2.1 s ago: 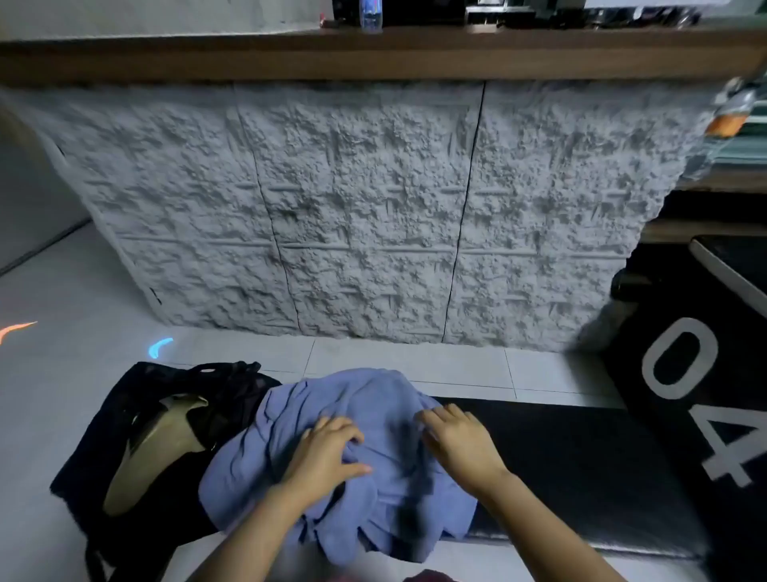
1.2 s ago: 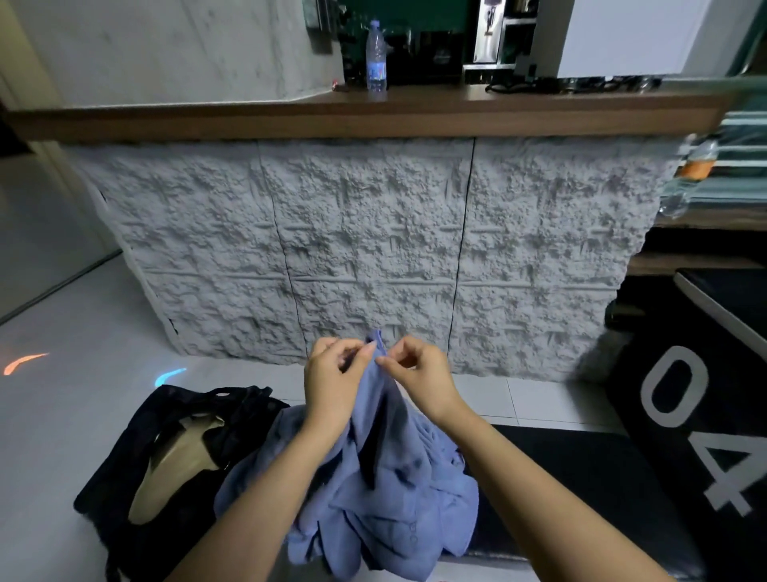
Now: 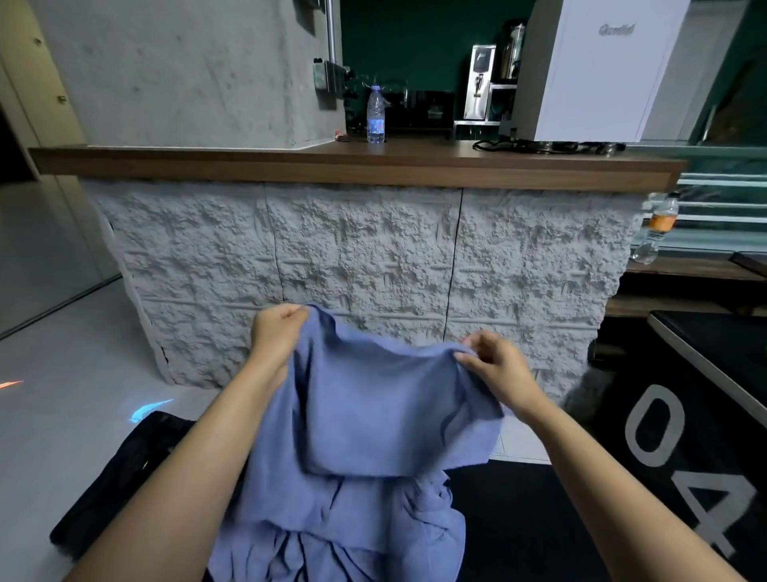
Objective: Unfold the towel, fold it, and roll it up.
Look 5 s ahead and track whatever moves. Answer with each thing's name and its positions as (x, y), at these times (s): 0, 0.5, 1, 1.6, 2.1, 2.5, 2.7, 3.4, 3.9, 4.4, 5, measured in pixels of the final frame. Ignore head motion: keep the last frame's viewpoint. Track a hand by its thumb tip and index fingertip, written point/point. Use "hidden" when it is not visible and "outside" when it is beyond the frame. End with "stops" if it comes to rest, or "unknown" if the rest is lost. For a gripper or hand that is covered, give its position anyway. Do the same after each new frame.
blue towel: (372, 408) (400, 432) (391, 438) (401, 428) (377, 444) (398, 444) (405, 435) (395, 458) (411, 452) (384, 402) (386, 393)
left hand: (305, 316)/(313, 316) (399, 337)/(397, 339) (408, 350)/(411, 348) (351, 404)/(346, 408) (350, 359)/(360, 369) (373, 333)/(411, 352) (389, 361)/(403, 363) (392, 351)/(400, 352) (401, 341)/(406, 342) (299, 304)/(303, 306) (284, 328)/(288, 325)
right hand: (460, 356)/(460, 356) (413, 343)/(426, 333) (421, 382)/(414, 382) (448, 370)/(449, 366) (471, 364)/(482, 359) (405, 389)/(399, 378) (414, 367)/(406, 365) (407, 360)/(399, 357) (415, 352)/(421, 358) (483, 401)/(502, 413) (510, 339)/(514, 345)

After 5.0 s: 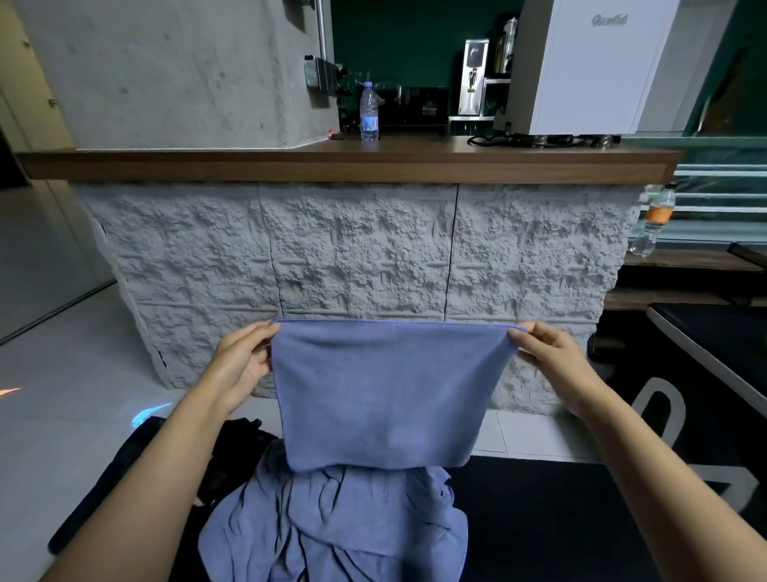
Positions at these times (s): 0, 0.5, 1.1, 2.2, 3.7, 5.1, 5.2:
blue towel: (383, 394) (404, 427) (434, 417) (523, 463) (519, 496) stops
left hand: (278, 330)/(282, 327) (399, 341)/(399, 340) (428, 331)/(435, 331) (478, 386)/(476, 385) (481, 546)/(493, 537) (490, 564)/(494, 534) (490, 536)/(496, 517)
right hand: (508, 336)/(513, 342) (414, 338)/(423, 345) (465, 398)/(462, 377) (565, 391)/(568, 391) (570, 563)/(567, 551) (569, 566)/(559, 539) (570, 558)/(559, 533)

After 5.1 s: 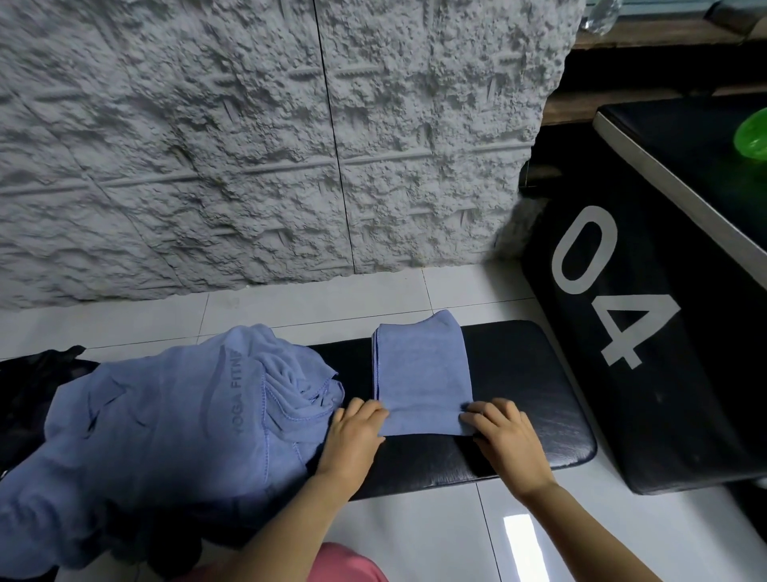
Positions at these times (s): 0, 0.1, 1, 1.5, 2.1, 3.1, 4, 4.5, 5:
blue towel: (421, 379) (421, 379) (422, 386) (425, 394) (423, 395) (429, 372) (525, 346) (509, 350) (476, 425)
blue towel: (186, 414) (186, 414) (186, 414) (186, 414) (186, 414) (186, 414) (186, 414) (186, 414) (181, 437)
left hand: (384, 457)/(389, 426) (384, 430)/(391, 408) (394, 451)/(389, 425) (381, 410)/(374, 403) (385, 434)/(391, 398) (422, 434)/(414, 428) (344, 369)/(338, 349) (277, 359)/(279, 343) (184, 425)/(183, 414)
right hand: (472, 441)/(462, 417) (473, 433)/(462, 412) (467, 439)/(464, 415) (472, 413)/(481, 397) (477, 436)/(465, 402) (417, 401)/(440, 358) (519, 376)/(527, 333) (498, 381)/(531, 335) (261, 400)/(265, 408)

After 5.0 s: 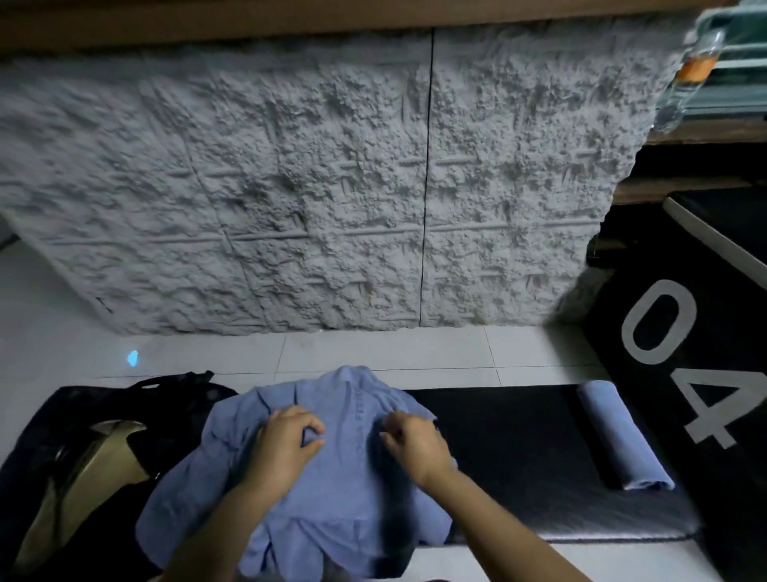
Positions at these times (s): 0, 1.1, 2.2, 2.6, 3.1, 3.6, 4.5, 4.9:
blue towel: (330, 456) (319, 452) (355, 444) (339, 450) (363, 453) (391, 410) (419, 444) (389, 508)
left hand: (318, 448)/(320, 437) (344, 382)/(328, 387) (269, 430)/(275, 437) (335, 308)/(341, 296) (359, 360)/(358, 354) (315, 326)/(323, 326) (381, 343)/(389, 350) (374, 345)/(393, 340)
right hand: (385, 432)/(389, 440) (373, 338)/(365, 348) (468, 333)/(455, 346) (394, 328)/(388, 320) (406, 300)/(401, 291) (476, 318)/(480, 316) (420, 325)/(439, 336) (412, 348)/(409, 350)

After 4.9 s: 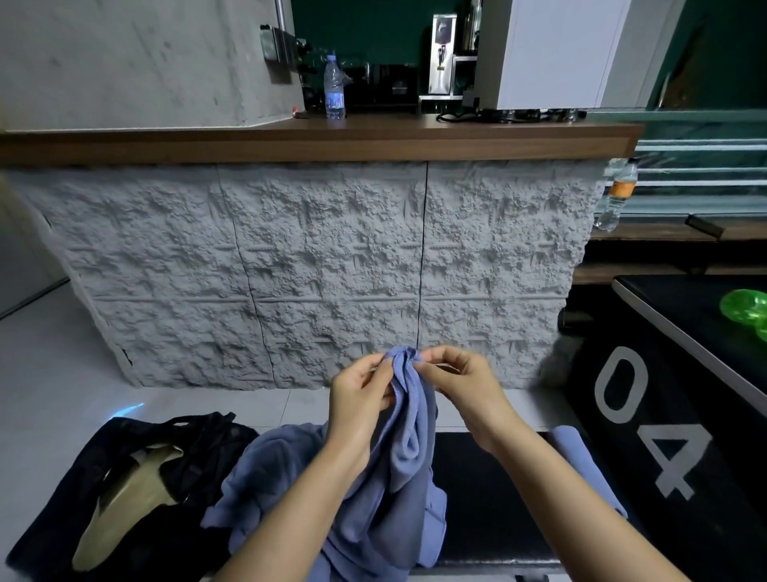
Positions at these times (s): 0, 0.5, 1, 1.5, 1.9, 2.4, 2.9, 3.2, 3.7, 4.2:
blue towel: (401, 450) (419, 448) (415, 454) (416, 462) (383, 446) (356, 394) (369, 394) (384, 394) (394, 426) (412, 405)
left hand: (392, 362)/(403, 360) (399, 364)/(404, 360) (406, 362)/(415, 358) (398, 334)/(411, 348) (379, 299)/(384, 299) (260, 278)/(264, 273) (239, 314)/(249, 315) (268, 325)/(271, 322) (401, 316)/(405, 318) (382, 319)/(386, 314)
right hand: (414, 365)/(412, 366) (422, 359)/(423, 361) (408, 362)/(409, 352) (409, 338)/(404, 347) (403, 358)/(412, 367) (481, 412)/(494, 415) (500, 328)/(505, 331) (480, 312)/(485, 321) (406, 319)/(405, 332) (461, 368)/(478, 371)

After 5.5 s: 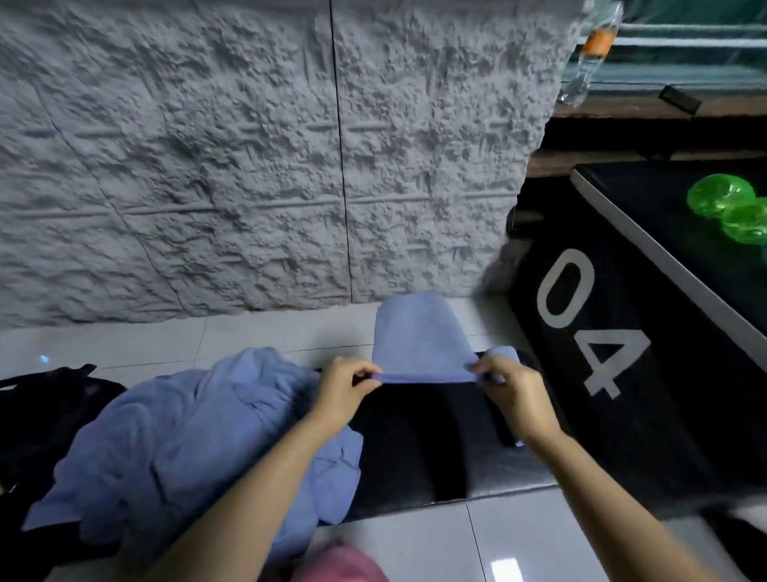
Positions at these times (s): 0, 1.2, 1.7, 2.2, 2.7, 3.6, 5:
blue towel: (419, 342) (403, 406) (405, 401) (406, 403) (409, 398) (411, 406) (408, 419)
left hand: (376, 385)/(378, 377) (363, 467)/(367, 451) (370, 424)/(372, 415) (370, 445)/(370, 438) (368, 419)/(368, 402) (370, 423)/(367, 398) (364, 431)/(413, 411)
right hand: (481, 381)/(475, 374) (441, 466)/(436, 456) (443, 445)/(440, 430) (444, 449)/(439, 446) (451, 440)/(458, 418) (446, 444)/(456, 420) (438, 387)/(447, 387)

